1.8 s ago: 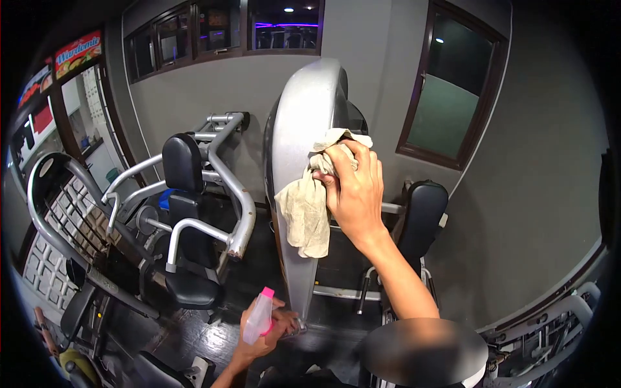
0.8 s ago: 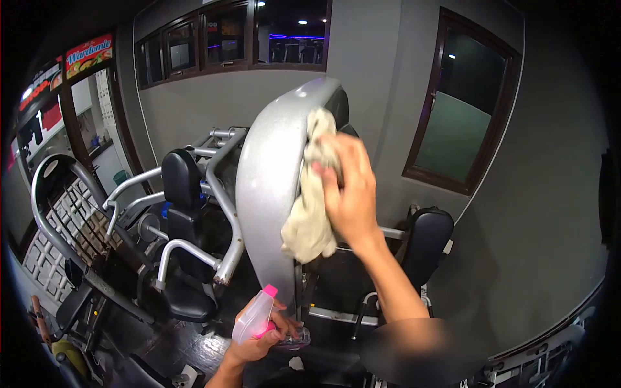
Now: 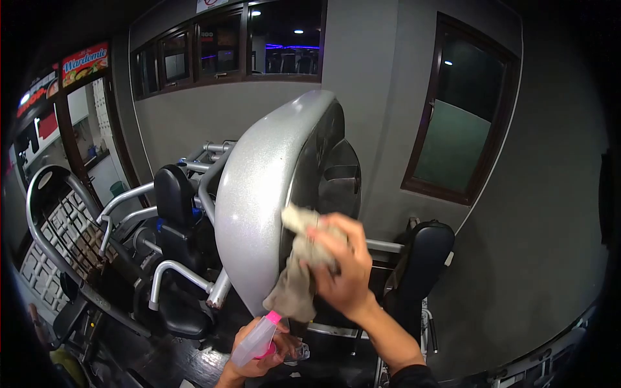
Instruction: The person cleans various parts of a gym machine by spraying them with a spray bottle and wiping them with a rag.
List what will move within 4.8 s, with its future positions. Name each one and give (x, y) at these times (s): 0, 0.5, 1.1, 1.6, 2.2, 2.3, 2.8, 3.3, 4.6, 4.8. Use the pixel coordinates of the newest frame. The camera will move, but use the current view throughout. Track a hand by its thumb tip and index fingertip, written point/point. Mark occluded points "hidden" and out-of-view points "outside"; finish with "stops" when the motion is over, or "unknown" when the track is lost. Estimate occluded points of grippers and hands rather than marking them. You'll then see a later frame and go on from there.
beige cleaning rag: (305, 260) (350, 241) (363, 216) (311, 275) (330, 284) (337, 284) (331, 287) (319, 293) (334, 194) (327, 221)
clear spray bottle with pink nozzle: (266, 341) (294, 333) (336, 312) (333, 349) (351, 337) (348, 334) (367, 303) (390, 226) (395, 227) (393, 232)
left hand: (283, 357)/(283, 330) (317, 347)/(306, 317) (362, 317)/(347, 296) (346, 345)/(328, 332) (366, 342)/(353, 323) (363, 339)/(347, 321) (395, 301)/(359, 288) (341, 302)/(326, 300) (327, 200)/(332, 184) (331, 187)/(338, 174)
right hand: (312, 255)/(309, 228) (357, 227)/(363, 207) (359, 203)/(364, 188) (306, 293)/(301, 290) (351, 314)/(343, 298) (357, 314)/(347, 298) (374, 324)/(366, 282) (380, 236)/(370, 222) (387, 232)/(377, 218) (386, 236)/(376, 221)

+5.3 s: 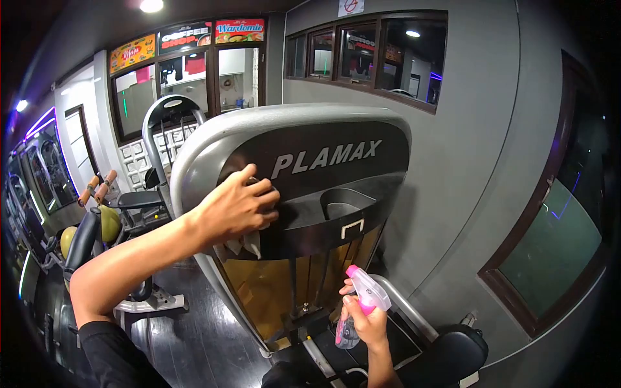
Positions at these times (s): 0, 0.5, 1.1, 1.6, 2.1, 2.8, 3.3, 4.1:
beige cleaning rag: (243, 242) (312, 180) (299, 161) (376, 146) (314, 183) (279, 217) (245, 238) (237, 238)
clear spray bottle with pink nozzle: (361, 303) (371, 299) (379, 295) (399, 305) (362, 310) (352, 324) (377, 322) (361, 321)
left hand: (256, 219)/(268, 213) (326, 151)/(337, 142) (306, 117)/(321, 94) (387, 115)/(399, 109) (320, 175)/(332, 171) (264, 216)/(284, 209) (242, 235)/(254, 219) (245, 274)/(247, 270)
right hand: (346, 299)/(350, 277) (357, 297)/(362, 277) (366, 292)/(371, 273) (387, 299)/(394, 283) (350, 304)/(354, 287) (338, 320)/(343, 300) (364, 317)/(370, 299) (347, 319)/(353, 301)

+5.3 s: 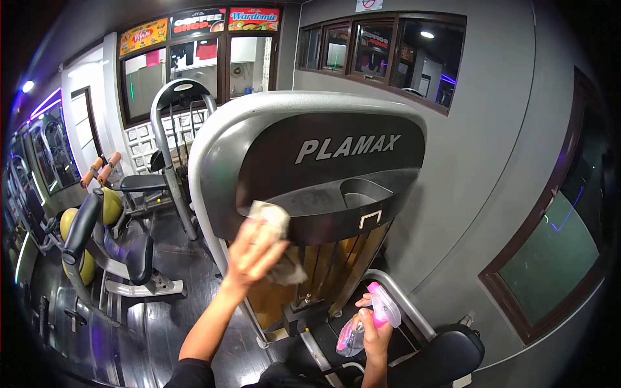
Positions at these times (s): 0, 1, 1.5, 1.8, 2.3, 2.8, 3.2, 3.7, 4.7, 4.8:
beige cleaning rag: (276, 238) (324, 273) (301, 280) (288, 266) (347, 211) (285, 201) (322, 192) (326, 186) (236, 178) (245, 143)
clear spray bottle with pink nozzle: (373, 315) (330, 305) (284, 310) (271, 302) (254, 295) (255, 289) (247, 291) (247, 286) (234, 298) (232, 300)
left hand: (274, 247)/(282, 239) (346, 326)/(333, 280) (302, 325)/(295, 282) (289, 312)/(273, 269) (272, 301)/(271, 273) (269, 297)/(270, 274) (259, 301)/(265, 278) (264, 301)/(271, 282) (253, 301)/(247, 284) (250, 303)/(246, 286)
right hand: (361, 311)/(368, 294) (320, 326)/(344, 283) (301, 299)/(300, 273) (300, 280)/(300, 266) (367, 208)/(377, 192) (288, 216)/(284, 202) (329, 202)/(321, 188) (322, 194)/(324, 189) (231, 193)/(207, 185) (249, 155)/(222, 140)

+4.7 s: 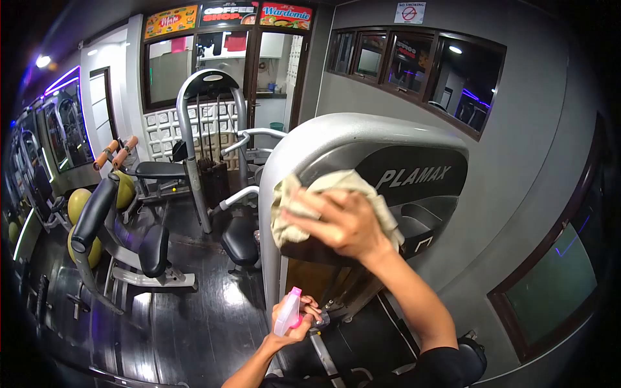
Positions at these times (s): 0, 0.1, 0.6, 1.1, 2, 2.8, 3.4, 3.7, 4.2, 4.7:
beige cleaning rag: (328, 202) (343, 168) (339, 160) (352, 154) (445, 172) (451, 190) (449, 194) (445, 198) (436, 201) (433, 202)
clear spray bottle with pink nozzle: (292, 313) (291, 315) (279, 320) (277, 326) (315, 312) (366, 295) (366, 292) (356, 287) (361, 282) (362, 280)
left hand: (311, 315)/(308, 300) (310, 318)/(309, 302) (297, 325)/(297, 309) (295, 331)/(296, 315) (332, 319)/(342, 300) (377, 304)/(385, 287) (377, 301)/(386, 284) (370, 293)/(378, 276) stops
right hand: (318, 215)/(295, 206) (343, 180)/(320, 162) (337, 145)/(322, 123) (364, 143)/(346, 113) (445, 153)/(442, 167) (453, 194)/(455, 196) (452, 198)/(458, 200) (449, 201)/(454, 201) (435, 209)/(442, 201) (452, 208)/(444, 198)

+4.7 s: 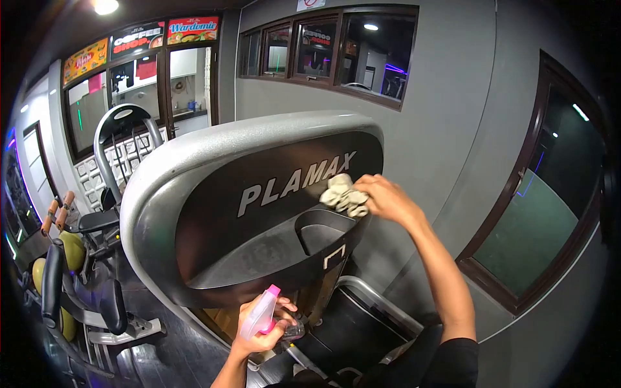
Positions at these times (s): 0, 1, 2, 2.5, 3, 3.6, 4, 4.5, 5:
beige cleaning rag: (343, 197) (376, 223) (286, 293) (281, 228) (220, 268) (218, 268) (303, 237) (378, 204) (376, 189)
clear spray bottle with pink nozzle: (266, 314) (264, 323) (228, 369) (219, 373) (230, 370) (248, 362) (274, 349) (309, 332) (334, 293)
left hand: (282, 322)/(286, 301) (280, 331)/(284, 309) (246, 371)/(243, 352) (237, 374)/(235, 357) (250, 371)/(246, 353) (267, 366)/(267, 346) (290, 354)/(294, 336) (320, 337)/(327, 321) (350, 303)/(356, 280)
right hand: (370, 198)/(356, 189) (363, 245)/(373, 230) (295, 293)/(297, 285) (308, 226)/(287, 214) (244, 269)/(217, 265) (243, 267)/(220, 259) (332, 246)/(313, 235) (374, 215)/(382, 205) (387, 198)/(392, 186)

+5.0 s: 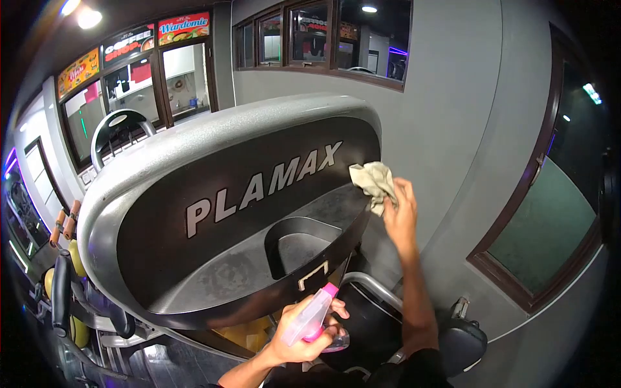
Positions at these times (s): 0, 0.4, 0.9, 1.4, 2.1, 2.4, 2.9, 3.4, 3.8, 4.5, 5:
beige cleaning rag: (374, 184) (333, 194) (311, 234) (288, 258) (195, 189) (204, 221) (390, 140) (198, 186) (232, 278) (178, 280) (185, 345)
clear spray bottle with pink nozzle: (313, 318) (313, 311) (313, 316) (314, 315) (283, 333) (282, 330) (270, 334) (219, 357) (208, 368) (177, 375) outside
left hand: (332, 330)/(341, 304) (332, 320)/(338, 295) (329, 323)/(336, 301) (329, 323)/(337, 301) (303, 342)/(307, 318) (299, 338)/(306, 314) (289, 345)/(293, 319) (241, 367)/(240, 344) (227, 375)/(224, 356) (195, 375)/(175, 360) (178, 384)/(165, 377)
right hand: (387, 195)/(393, 180) (355, 197)/(346, 188) (340, 230)/(321, 224) (310, 248)/(290, 258) (219, 198)/(198, 212) (239, 219)/(221, 235) (391, 148)/(400, 140) (237, 219)/(202, 193) (272, 296)/(246, 280) (194, 306)/(165, 301) (201, 351)/(184, 349)

